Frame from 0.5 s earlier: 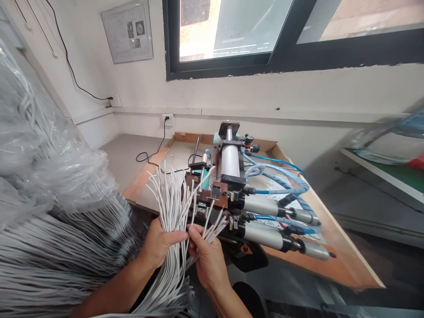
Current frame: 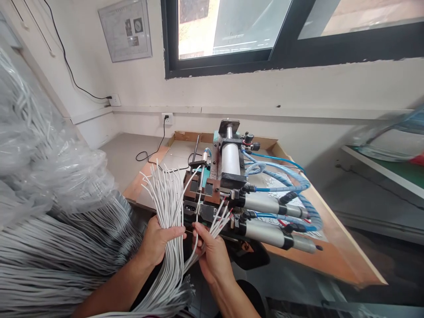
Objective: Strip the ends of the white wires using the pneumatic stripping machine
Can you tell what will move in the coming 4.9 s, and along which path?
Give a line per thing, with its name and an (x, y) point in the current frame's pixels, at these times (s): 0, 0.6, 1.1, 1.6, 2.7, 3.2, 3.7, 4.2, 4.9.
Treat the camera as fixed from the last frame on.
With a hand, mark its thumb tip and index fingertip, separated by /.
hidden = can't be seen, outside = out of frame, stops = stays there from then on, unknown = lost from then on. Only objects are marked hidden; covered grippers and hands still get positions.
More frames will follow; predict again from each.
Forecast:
large bundle of white wires: (172, 232) (171, 231) (172, 231) (170, 232) (171, 234) (168, 228) (169, 232) (167, 236) (170, 242)
small bunch of stripped white wires: (213, 231) (217, 238) (215, 230) (218, 241) (210, 246) (218, 233) (214, 231) (219, 241) (206, 234)
left hand: (185, 230)/(182, 222) (184, 229)/(182, 224) (184, 227)/(180, 220) (184, 227)/(180, 223) (185, 228)/(181, 222) (179, 217)/(177, 216) (183, 230)/(181, 225) (179, 231)/(177, 229) (183, 240)/(182, 232)
right hand: (196, 223)/(194, 227) (198, 230)/(196, 234) (198, 218)/(197, 223) (195, 236)/(192, 237) (187, 245)/(184, 244) (199, 224)/(196, 227) (195, 222)/(189, 223) (197, 231)/(195, 233) (188, 229)/(183, 232)

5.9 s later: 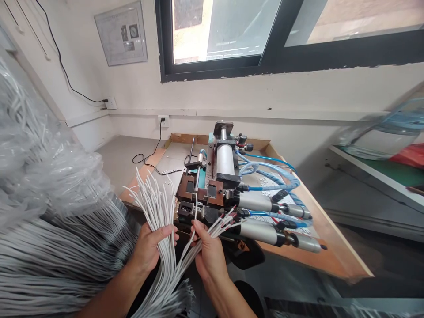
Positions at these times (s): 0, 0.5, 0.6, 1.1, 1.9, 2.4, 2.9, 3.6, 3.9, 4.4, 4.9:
large bundle of white wires: (164, 234) (166, 239) (168, 242) (165, 242) (165, 242) (166, 249) (168, 255) (164, 252) (164, 252) (159, 245) (159, 247)
small bunch of stripped white wires: (213, 231) (208, 228) (208, 229) (214, 242) (213, 233) (198, 247) hidden hidden hidden hidden hidden
single white wire: hidden hidden hidden hidden hidden (180, 217) (189, 218) (196, 237) (193, 235) (187, 252) (182, 264)
left hand: (174, 226)/(172, 225) (178, 235)/(175, 227) (181, 239)/(179, 230) (177, 241)/(173, 232) (176, 240)/(173, 230) (178, 247)/(176, 238) (181, 258)/(181, 240) (176, 247)/(175, 244) (176, 247)/(174, 244) (171, 238)/(171, 235) (173, 240)/(173, 233)
right hand: (194, 221)/(194, 224) (192, 219)/(190, 222) (191, 221)/(187, 227) (192, 233)/(192, 235) (192, 230)/(195, 237) (188, 246)/(187, 250) (187, 217)/(180, 225) (194, 231)/(188, 236) (192, 229)/(185, 235) (186, 265)/(177, 266) (182, 280)/(173, 285)

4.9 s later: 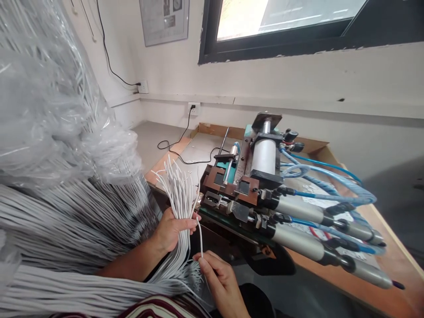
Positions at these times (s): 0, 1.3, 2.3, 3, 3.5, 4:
large bundle of white wires: (183, 226) (189, 228) (186, 220) (185, 217) (177, 197) (181, 178)
single white wire: (201, 247) (218, 220) (208, 236) (196, 223) (190, 209) (190, 191)
left hand: (197, 223)/(197, 217) (202, 227)/(200, 225) (199, 216)/(196, 213) (198, 213)/(195, 208) (191, 194)/(190, 191) (193, 175)/(192, 173)
right hand: (201, 261)/(191, 262) (219, 213)/(214, 212) (204, 244)/(200, 242) (318, 256)/(306, 258) unknown

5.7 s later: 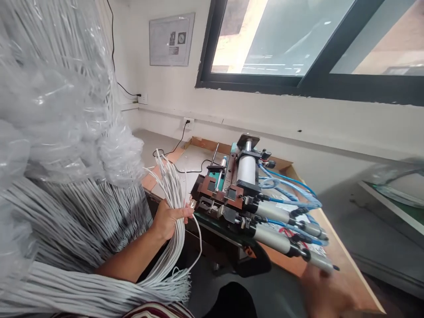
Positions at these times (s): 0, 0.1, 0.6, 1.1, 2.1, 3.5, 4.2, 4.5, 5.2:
large bundle of white wires: (178, 216) (182, 217) (187, 205) (189, 206) (191, 208) (192, 217) (188, 218) stops
single white wire: (199, 231) (203, 233) (213, 227) (215, 215) (213, 217) (212, 218) (198, 235) (198, 237) (200, 229)
left hand: (194, 210)/(191, 208) (199, 212)/(195, 210) (199, 197)/(196, 197) (201, 200)/(197, 200) (202, 203)/(198, 202) (203, 211)/(199, 209) (205, 215)/(202, 211) (203, 217)/(202, 211) (203, 215)/(201, 208)
right hand: (292, 252)/(288, 250) (265, 255)/(259, 249) (206, 232)/(199, 232) (215, 213)/(207, 215) (211, 212)/(205, 215) (211, 214)/(206, 220) (197, 241)/(190, 243) (196, 244)/(191, 244) (296, 244)/(296, 257)

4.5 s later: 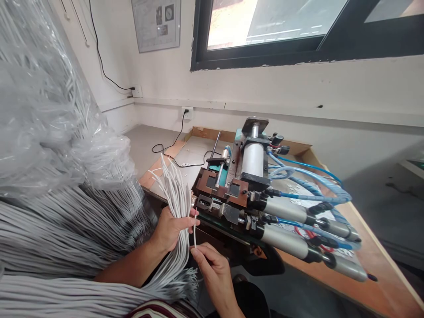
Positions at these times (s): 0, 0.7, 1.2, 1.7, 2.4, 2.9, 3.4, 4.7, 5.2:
large bundle of white wires: (181, 224) (182, 222) (177, 215) (188, 209) (195, 196) (191, 196) (190, 208) (188, 208) (190, 227)
single white wire: (195, 242) (196, 235) (189, 228) (199, 225) (203, 212) (205, 212) (211, 230) (203, 225) hidden
red-handled scissors: hidden hidden hidden (335, 223) (241, 206) hidden hidden hidden hidden
left hand: (198, 221)/(197, 214) (199, 218)/(196, 210) (191, 212)/(191, 205) (204, 206)/(205, 200) (213, 194)/(215, 190) (208, 194)/(207, 188) (208, 201)/(204, 198) (197, 200)/(195, 198) (200, 221)/(195, 215)
right hand: (192, 250)/(187, 251) (315, 245)/(315, 260) unknown

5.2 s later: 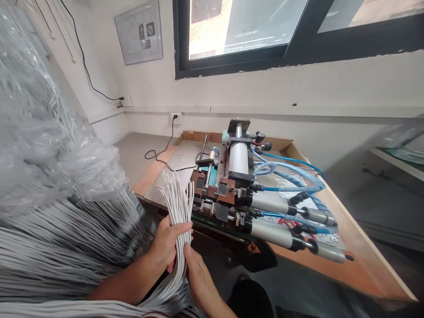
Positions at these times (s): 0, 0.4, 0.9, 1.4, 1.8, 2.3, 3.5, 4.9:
few white wires: hidden (198, 215) (202, 216) (201, 214) (205, 222) (219, 224) stops
left hand: (190, 223)/(186, 218) (194, 232)/(189, 222) (188, 224)/(183, 218) (189, 225)/(183, 216) (191, 227)/(186, 218) (188, 218)/(184, 213) stops
right hand: (188, 241)/(169, 255) (195, 222)/(189, 226) (200, 217)/(199, 224) (201, 214)/(201, 223) (194, 217)/(189, 222) (201, 215)/(201, 218) (200, 215)/(198, 222) (200, 217)/(201, 225)

